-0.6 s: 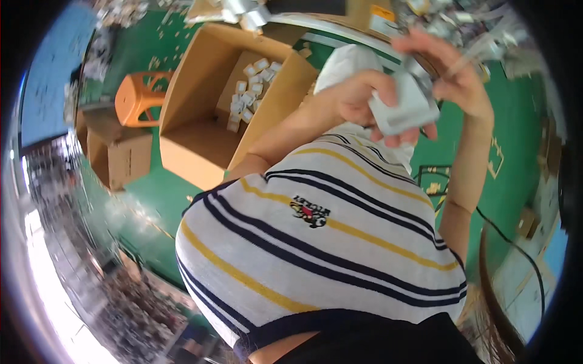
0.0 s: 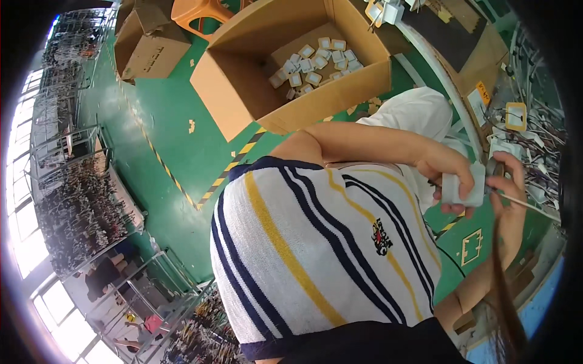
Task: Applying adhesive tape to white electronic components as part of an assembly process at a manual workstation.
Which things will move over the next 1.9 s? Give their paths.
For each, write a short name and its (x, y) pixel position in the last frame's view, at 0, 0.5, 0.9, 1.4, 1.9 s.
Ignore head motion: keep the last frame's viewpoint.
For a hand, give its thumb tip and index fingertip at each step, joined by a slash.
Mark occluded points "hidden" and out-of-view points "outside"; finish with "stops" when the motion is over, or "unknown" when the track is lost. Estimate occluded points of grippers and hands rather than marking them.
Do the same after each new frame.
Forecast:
white electronic component with cable: (465, 187) (475, 175) (474, 153) (476, 182) (473, 197)
left hand: (463, 202)/(463, 220) (460, 192)/(466, 183) (459, 157)/(477, 134) (477, 166)/(482, 214) (477, 188)/(478, 217)
right hand: (492, 193)/(491, 183) (479, 200)/(488, 181) (464, 187)/(482, 166) (497, 210)/(495, 152) (500, 191)/(502, 183)

